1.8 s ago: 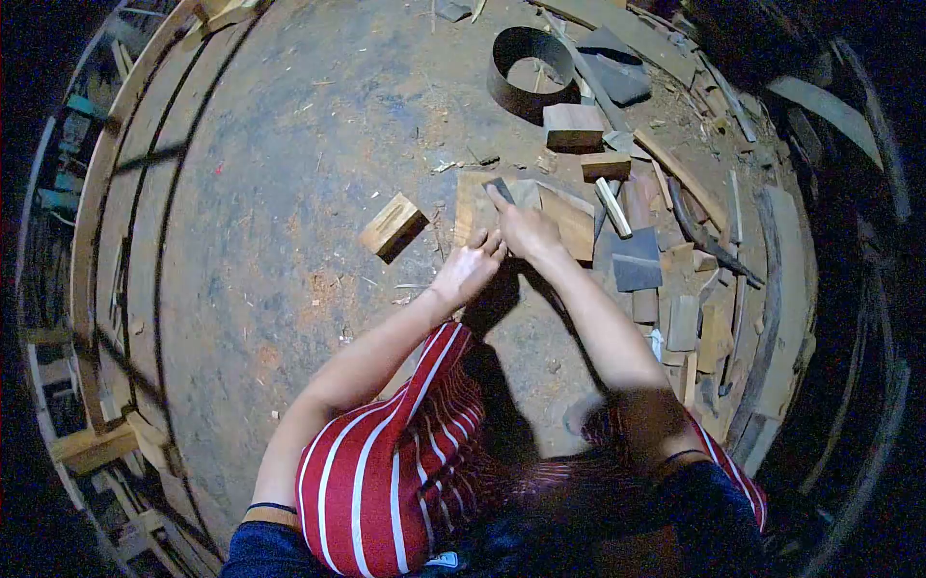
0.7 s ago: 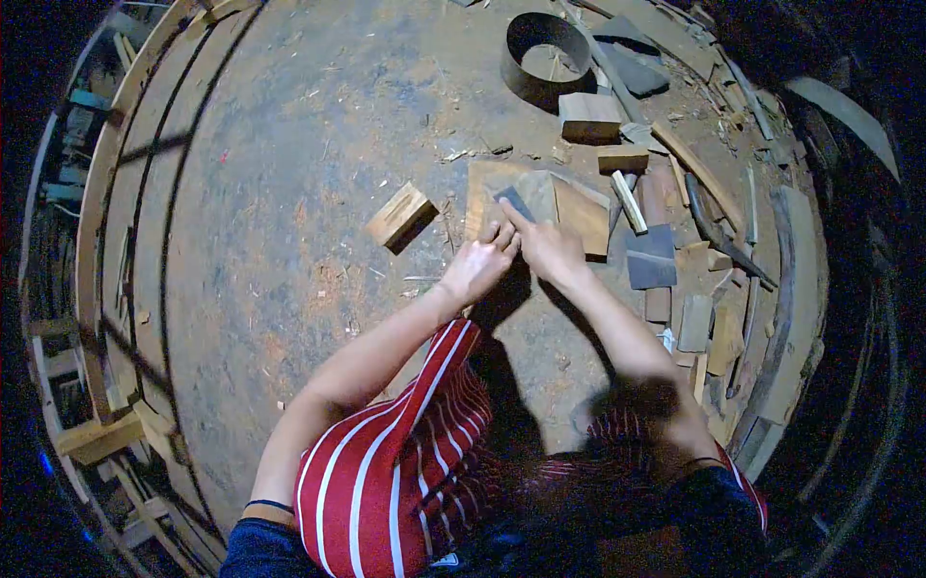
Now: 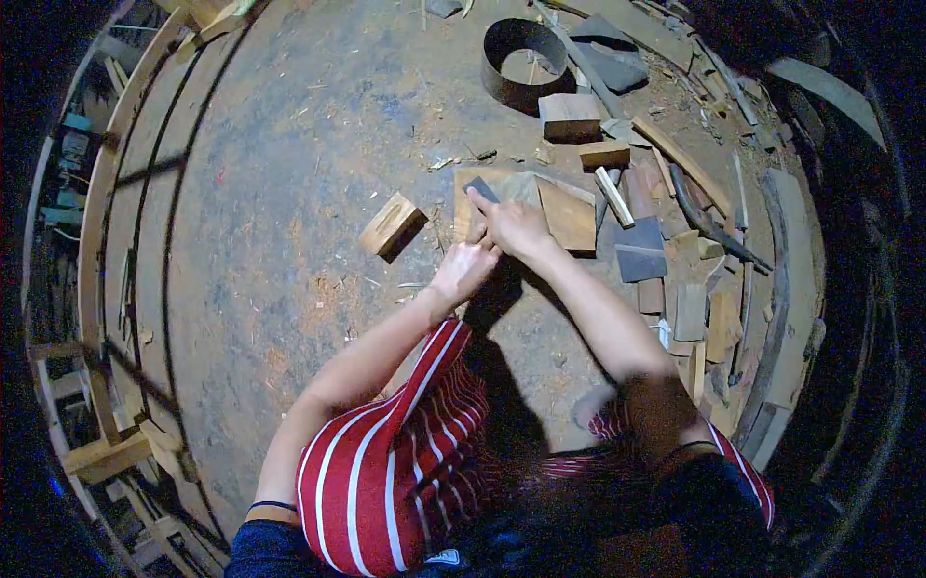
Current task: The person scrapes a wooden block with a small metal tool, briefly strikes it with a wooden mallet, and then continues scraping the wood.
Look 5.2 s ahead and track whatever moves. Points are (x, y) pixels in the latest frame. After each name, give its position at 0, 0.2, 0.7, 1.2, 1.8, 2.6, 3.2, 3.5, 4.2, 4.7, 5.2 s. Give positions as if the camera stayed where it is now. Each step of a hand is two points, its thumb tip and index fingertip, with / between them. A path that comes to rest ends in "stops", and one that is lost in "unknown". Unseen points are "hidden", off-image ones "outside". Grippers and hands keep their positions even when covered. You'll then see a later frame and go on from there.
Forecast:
wide metal chisel with wooden handle: (485, 194) (500, 217) (522, 220) (519, 209) (511, 189) (513, 196) (496, 189) (499, 198) (505, 209) (501, 193) (494, 187)
right hand: (493, 221)/(474, 194) (508, 239)/(487, 214) (529, 247)/(509, 217) (525, 236)/(506, 201) (514, 216)/(498, 185) (515, 222)/(501, 194) (499, 216)/(485, 186) (500, 225)/(489, 194) (506, 233)/(492, 202) (497, 214)/(492, 188) (496, 218)/(483, 188)

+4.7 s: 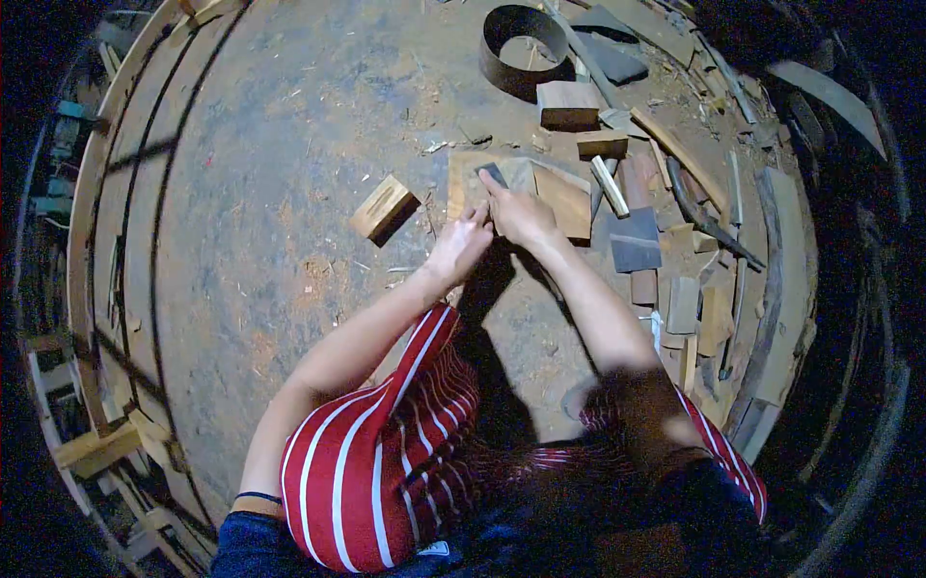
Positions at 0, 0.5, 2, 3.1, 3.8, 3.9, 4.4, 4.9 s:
wide metal chisel with wooden handle: (496, 178) (489, 172) (521, 189) (509, 168) (507, 177) (509, 181) stops
right hand: (492, 199)/(486, 173) (491, 203)/(478, 173) (530, 217)/(510, 182) (506, 194)/(498, 167) (495, 201)/(496, 175) (494, 203)/(494, 177) (500, 206)/(492, 177) (500, 210)/(492, 178)

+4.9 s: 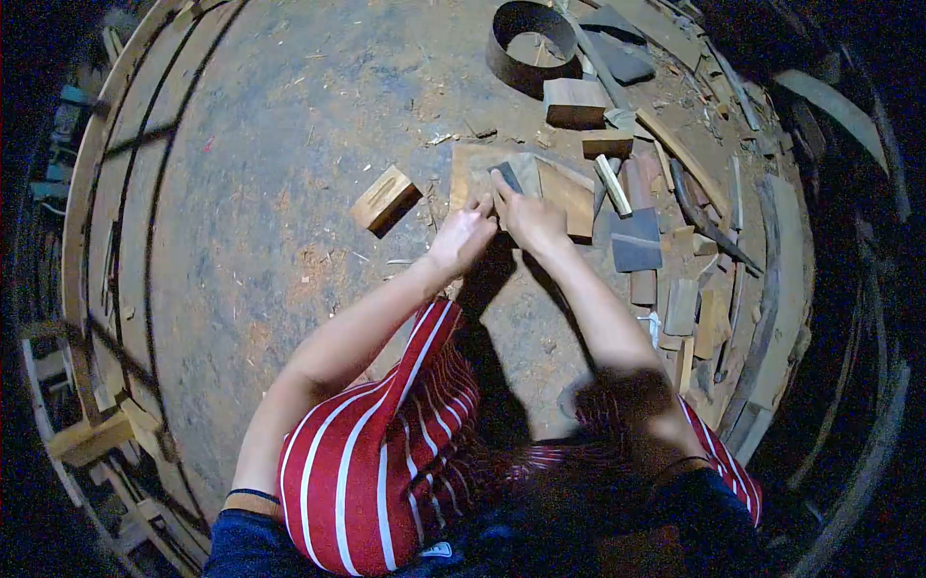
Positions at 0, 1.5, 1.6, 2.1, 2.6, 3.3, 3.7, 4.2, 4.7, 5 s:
wide metal chisel with wooden handle: (511, 179) (506, 162) (509, 175) (503, 186) (529, 205) (544, 175) (547, 191) (544, 186) (541, 172) (543, 193)
left hand: (483, 234)/(483, 228) (480, 233)/(485, 224) (482, 232)/(483, 225) (479, 232)/(484, 223) (480, 230)/(485, 220) (489, 223)/(498, 209) (494, 221)/(506, 204) stops
right hand: (504, 205)/(497, 172) (504, 188)/(494, 157) (506, 200)/(497, 170) (499, 205)/(489, 175) (531, 227)/(513, 196) (547, 203)/(530, 168) (549, 215)/(533, 179) (548, 216)/(529, 179) (544, 196)/(529, 166) (550, 220)/(531, 188)

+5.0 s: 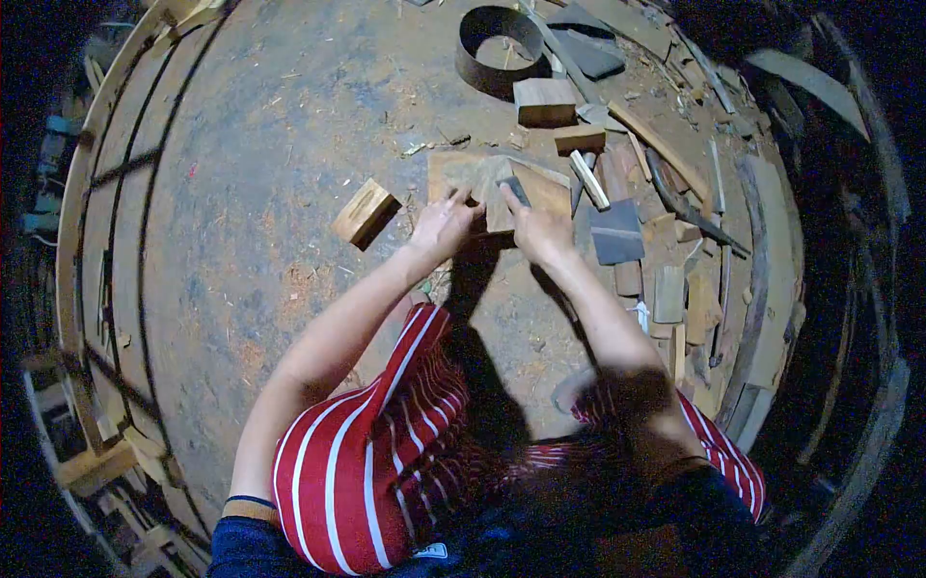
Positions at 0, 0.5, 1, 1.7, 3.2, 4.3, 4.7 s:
wide metal chisel with wooden handle: (518, 194) (521, 191) (517, 173) (522, 199) (503, 190) (503, 205) (505, 206)
right hand: (526, 219)/(506, 189) (525, 210)/(506, 181) (522, 198)/(504, 166) (523, 219)/(507, 184) (505, 214)/(492, 183) (509, 233)/(492, 196) (510, 235)/(493, 198)

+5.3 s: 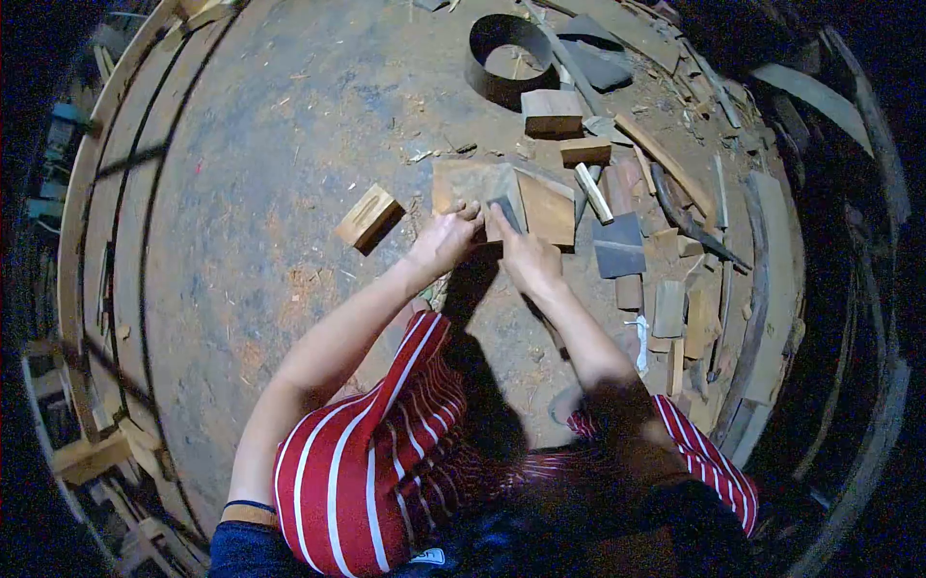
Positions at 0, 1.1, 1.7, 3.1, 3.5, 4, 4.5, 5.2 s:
wide metal chisel with wooden handle: (508, 215) (507, 192) (504, 177) (501, 178) (499, 190) (501, 207) (503, 213) (494, 176)
right hand: (511, 236)/(496, 201) (510, 219)/(497, 183) (508, 203)/(494, 167) (499, 199)/(489, 171) (493, 212)/(486, 184) (500, 231)/(488, 199) (503, 237)/(492, 205) (488, 197)/(483, 170)

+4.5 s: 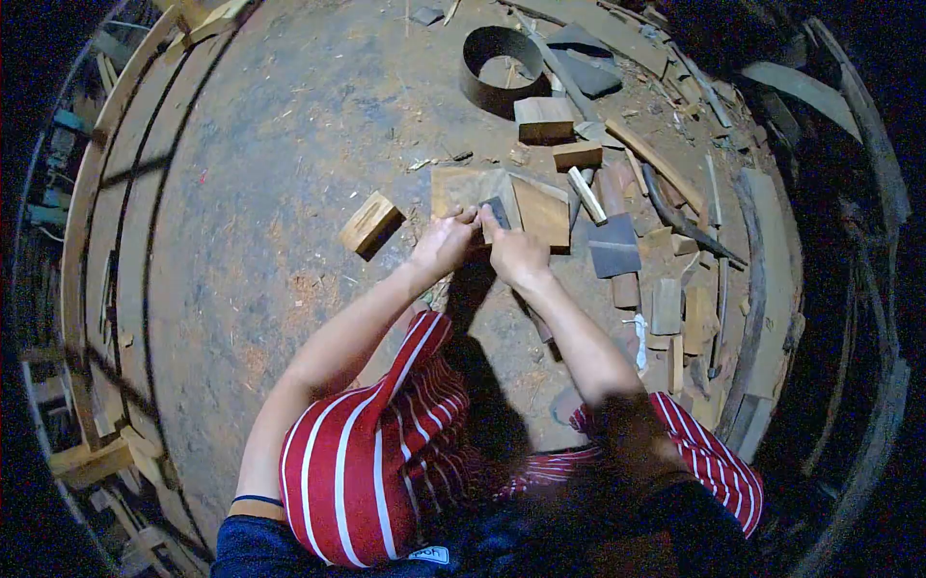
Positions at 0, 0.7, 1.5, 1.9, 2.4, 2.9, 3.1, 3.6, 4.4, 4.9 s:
wide metal chisel with wooden handle: (499, 215) (490, 180) (505, 213) (508, 223) (505, 211) (508, 202) (507, 190) (549, 224) stops
flat pale wooden block: (480, 204) (478, 204) (479, 204) (480, 205) (478, 204) (479, 203) (480, 203) (484, 202) (488, 182) (447, 172)
left hand: (477, 240)/(481, 218) (470, 240)/(477, 225) (467, 240)/(476, 224) (468, 239)/(476, 223) (469, 244)/(477, 224) (470, 239)/(477, 220) (472, 239)/(477, 220) (466, 246)/(485, 214) (487, 207)/(500, 168) (432, 171)/(433, 172)
right hand: (500, 238)/(489, 208) (484, 201)/(479, 175) (509, 233)/(495, 203) (514, 244)/(497, 212) (505, 232)/(497, 202) (511, 221)/(500, 194) (510, 207)/(499, 181) (540, 241)/(554, 211) (542, 249)/(558, 213) (543, 250)/(558, 213)

